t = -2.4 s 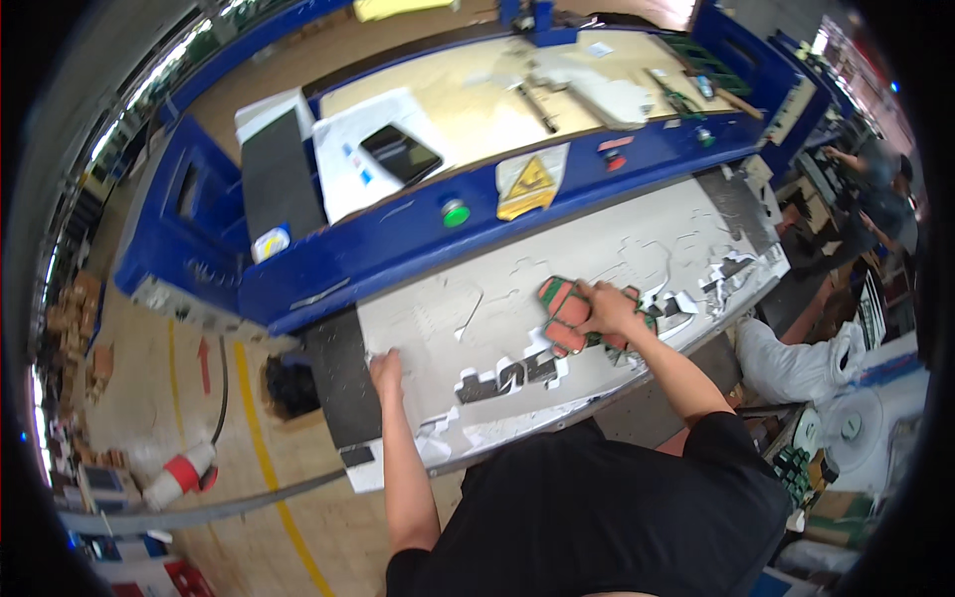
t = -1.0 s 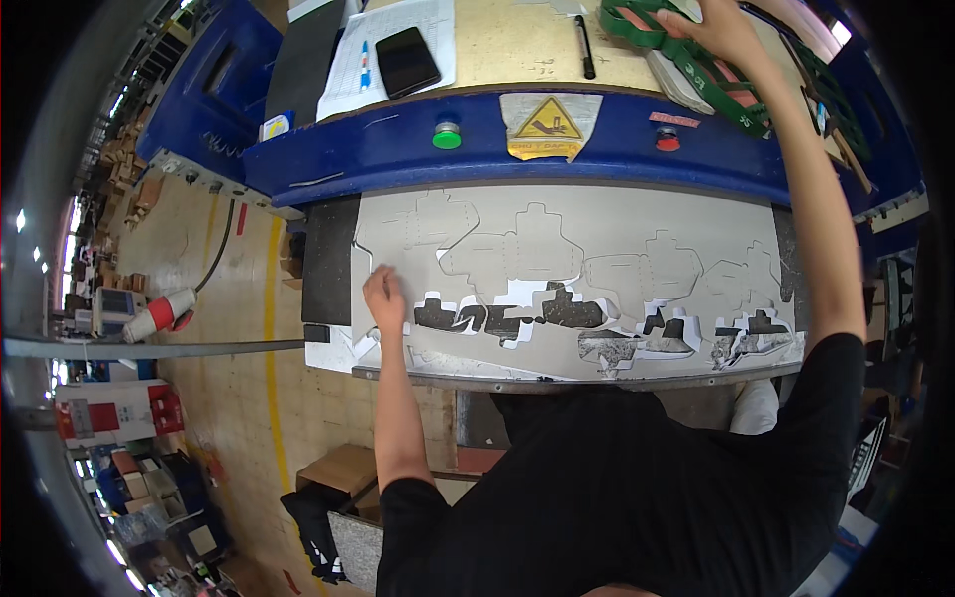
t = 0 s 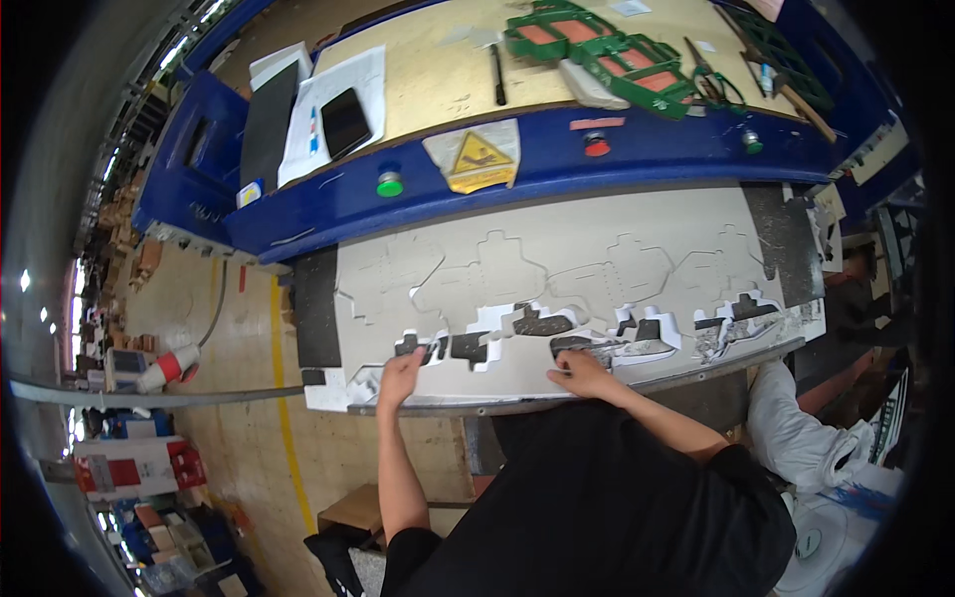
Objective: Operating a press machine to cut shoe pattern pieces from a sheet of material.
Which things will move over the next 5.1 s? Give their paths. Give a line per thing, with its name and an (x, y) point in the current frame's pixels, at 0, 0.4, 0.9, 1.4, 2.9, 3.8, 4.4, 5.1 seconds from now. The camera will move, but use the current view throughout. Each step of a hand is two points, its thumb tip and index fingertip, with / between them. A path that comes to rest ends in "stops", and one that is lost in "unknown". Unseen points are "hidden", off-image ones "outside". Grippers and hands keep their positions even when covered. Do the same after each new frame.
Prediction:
large grey material sheet: (552, 284) (551, 282) (533, 284) (552, 273) stops
left hand: (422, 353)/(417, 371) (437, 372)/(429, 378) (453, 374)/(450, 378) (570, 371)/(563, 356) (480, 421)/(487, 405) (433, 317)/(425, 301) (452, 291)/(422, 274) (430, 281)/(426, 275)
right hand: (548, 378)/(564, 371) (561, 384)/(573, 367) (569, 380)/(579, 363) (449, 339)/(454, 338) (399, 351)/(406, 358) (501, 338)/(506, 337) (523, 336)/(527, 335) (547, 301)/(546, 303)

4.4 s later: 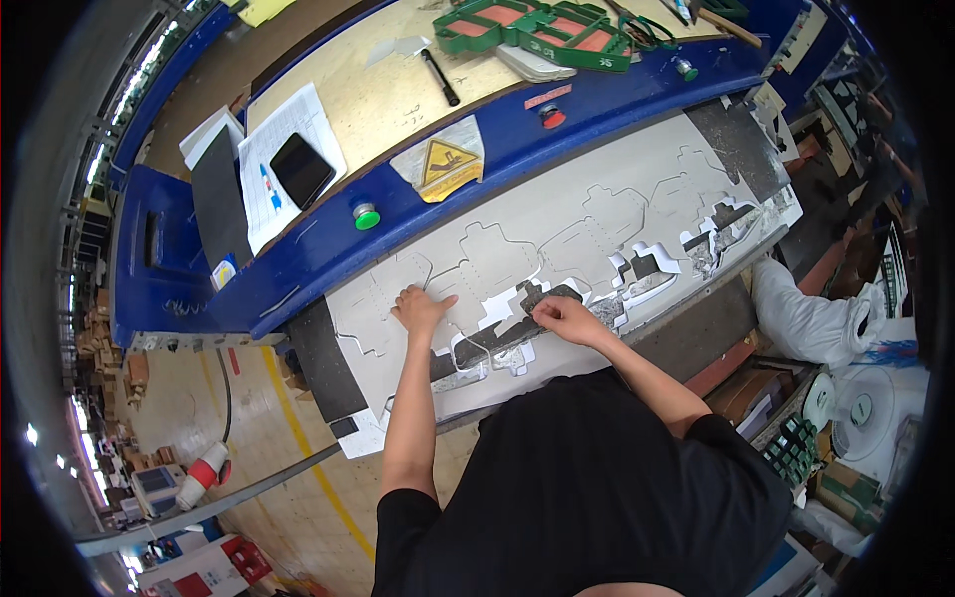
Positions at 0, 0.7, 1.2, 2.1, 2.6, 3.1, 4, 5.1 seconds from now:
grey cut pattern piece: (480, 269) (477, 274) (475, 283) (547, 299) (531, 306) (509, 302) (500, 295) hidden
grey cut pattern piece: (376, 303) (376, 303) (376, 303) (376, 303) (378, 305) (359, 321) (236, 384) (476, 326)
left hand: (451, 299)/(417, 293) (428, 297)/(422, 292) (420, 309)/(413, 306) (343, 312)/(351, 318) (347, 306)/(353, 310) (342, 326)/(336, 335) (238, 386)/(242, 399) (472, 340)/(483, 345)
right hand: (536, 317)/(538, 316) (547, 277)/(546, 280) (548, 264)/(555, 234) (582, 308)/(581, 317) (580, 296)/(578, 310) (564, 322)/(563, 325) (551, 336)/(540, 336) (520, 305)/(527, 292)

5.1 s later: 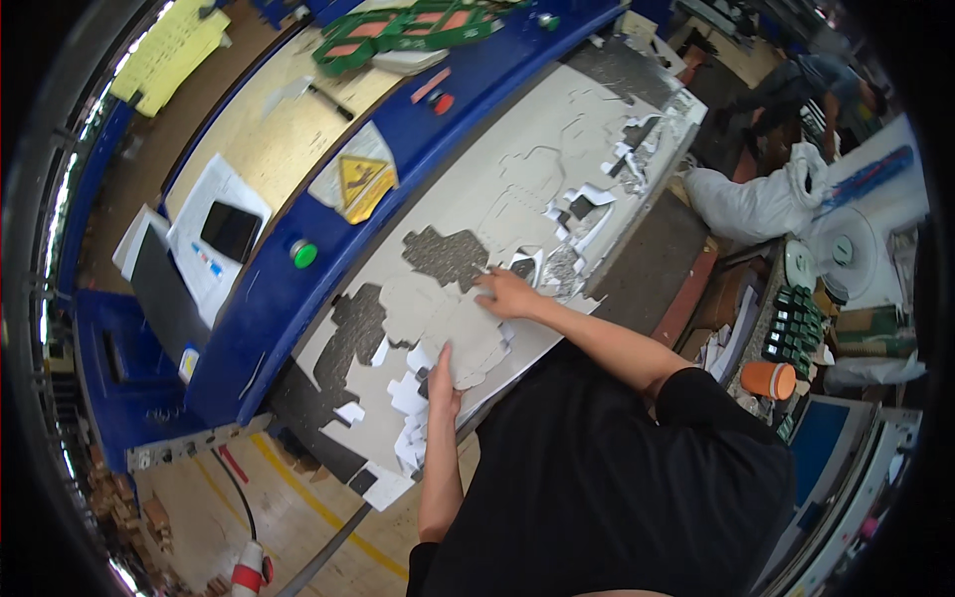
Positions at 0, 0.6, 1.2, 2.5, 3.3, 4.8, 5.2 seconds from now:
grey cut pattern piece: (445, 325) (484, 257) (562, 145) (594, 121) (574, 75) (603, 104) (603, 105)
left hand: (447, 346)/(460, 347) (446, 328)/(430, 320) (495, 247)/(460, 224) (487, 225)/(477, 234) (502, 203)/(495, 213) (585, 145)/(589, 148) (593, 135)/(596, 143)
right hand: (478, 294)/(480, 280) (514, 266)/(516, 253) (561, 248)/(565, 253) (558, 251)/(558, 255) (576, 227)/(561, 232) (615, 128)/(613, 129) (619, 112)/(612, 113)

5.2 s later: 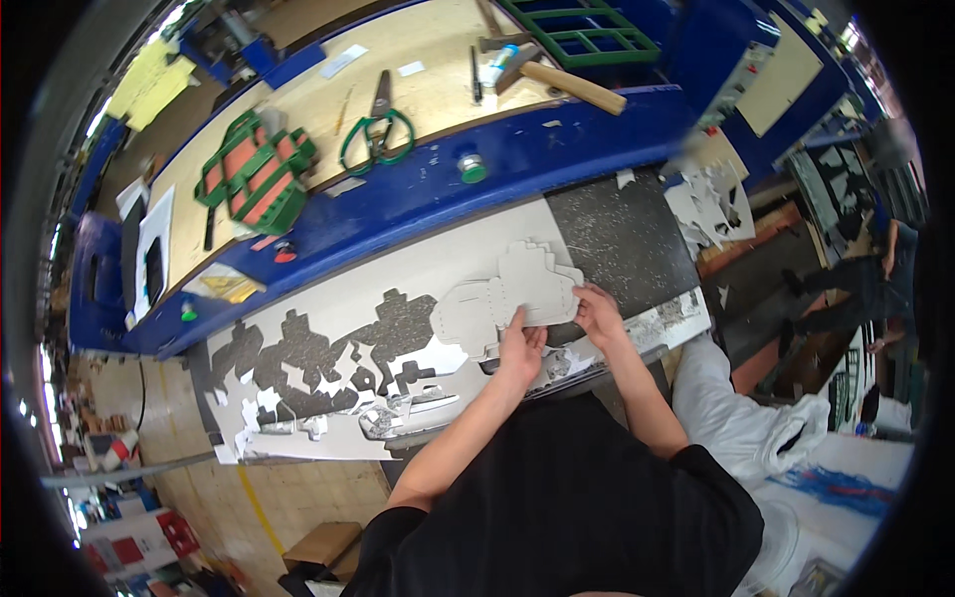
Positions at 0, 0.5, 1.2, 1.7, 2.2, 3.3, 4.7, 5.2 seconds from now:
green and orange cutting die: (254, 172) (254, 172) (254, 172) (254, 172) (254, 172) (290, 148) (559, 353) (550, 367)
grey cut pattern piece: (504, 301) (507, 301) (532, 289) (528, 293) (536, 289) (250, 341) (267, 148) (261, 162)
left hand: (518, 304)/(527, 309) (524, 331)/(523, 317) (494, 292)/(466, 251) (493, 295)/(456, 268) (496, 301)/(471, 287) (249, 364)/(250, 354) (251, 165)/(243, 195) (365, 347)/(344, 341)
right hand: (575, 290)/(573, 284) (577, 363)/(570, 317) (569, 315)/(580, 297) (573, 316)/(578, 299) (569, 301)/(581, 289) (260, 181)/(294, 112) (596, 358)/(522, 355) (574, 360)/(500, 354)

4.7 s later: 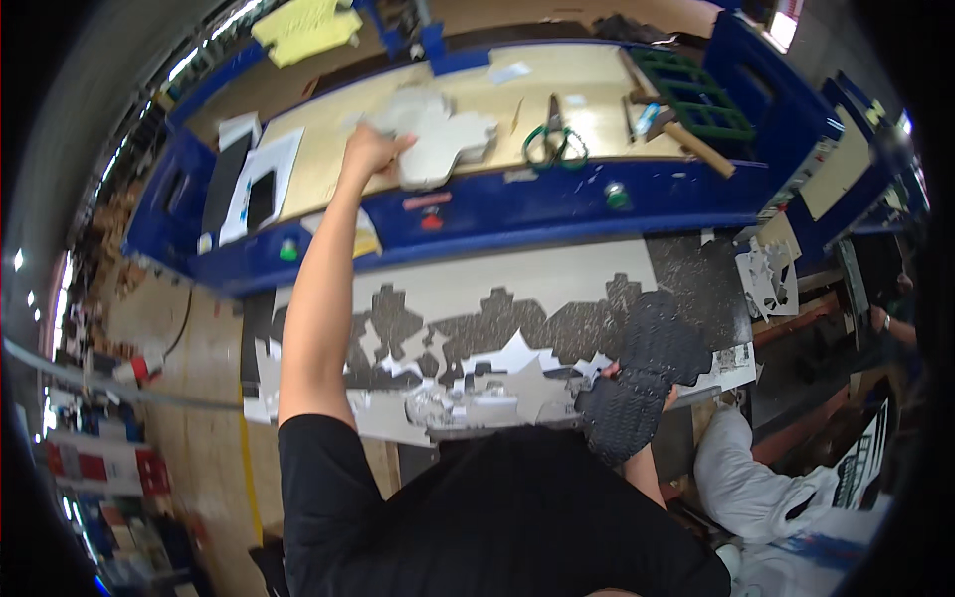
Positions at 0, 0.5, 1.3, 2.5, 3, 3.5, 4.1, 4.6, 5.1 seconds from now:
green and orange cutting die: (645, 373) (633, 385) (624, 393) (415, 319) (381, 307) (377, 307) (383, 316) (393, 316) (396, 318)
large grey material sheet: (470, 321) (470, 321) (467, 320) (418, 356) (406, 350) stops
left hand: (411, 140)/(393, 165) (451, 344)/(430, 334) (434, 309)/(430, 322) (371, 431)/(375, 445) (360, 426)/(366, 438) (380, 427)/(386, 439) (348, 342)/(336, 312) (360, 342)/(351, 312) (364, 373)/(362, 345)
right hand: (674, 382)/(617, 368) (656, 381)/(596, 366) (662, 399)/(601, 376) (416, 345)/(397, 303) (389, 329)/(358, 295) (384, 330)/(354, 297) (405, 337)/(383, 295) (429, 335)/(443, 289) (402, 284)/(422, 282)

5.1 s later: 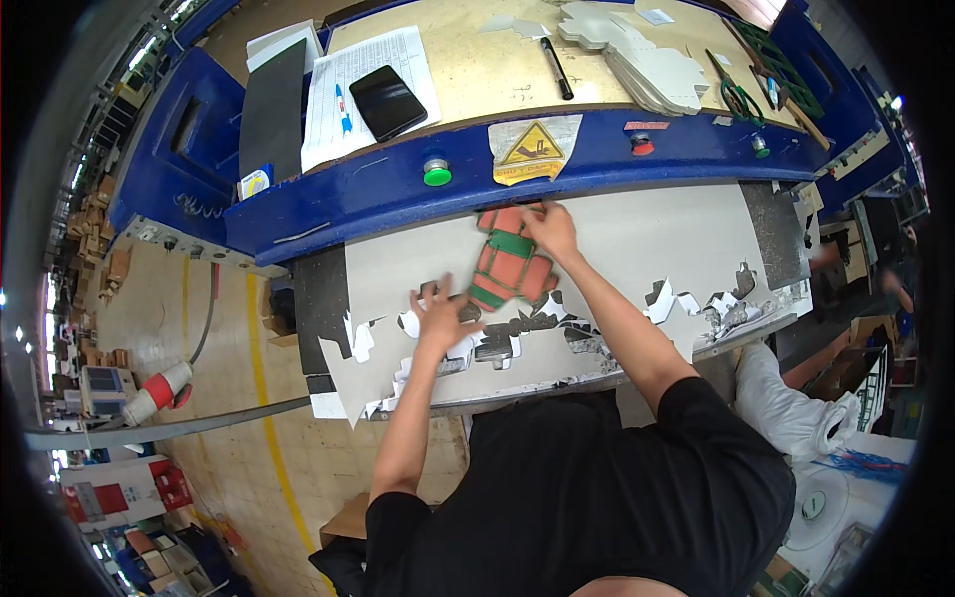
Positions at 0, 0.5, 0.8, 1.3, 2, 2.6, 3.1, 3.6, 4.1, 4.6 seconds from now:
left hand: (483, 328)/(473, 294) (437, 297)/(411, 261) (448, 290)/(429, 251) (457, 295)/(440, 260) unknown
right hand: (522, 215)/(538, 212) (522, 284)/(527, 234) (559, 282)/(570, 241) (566, 272)/(573, 235) (569, 274)/(575, 238) (572, 277)/(579, 244) stops

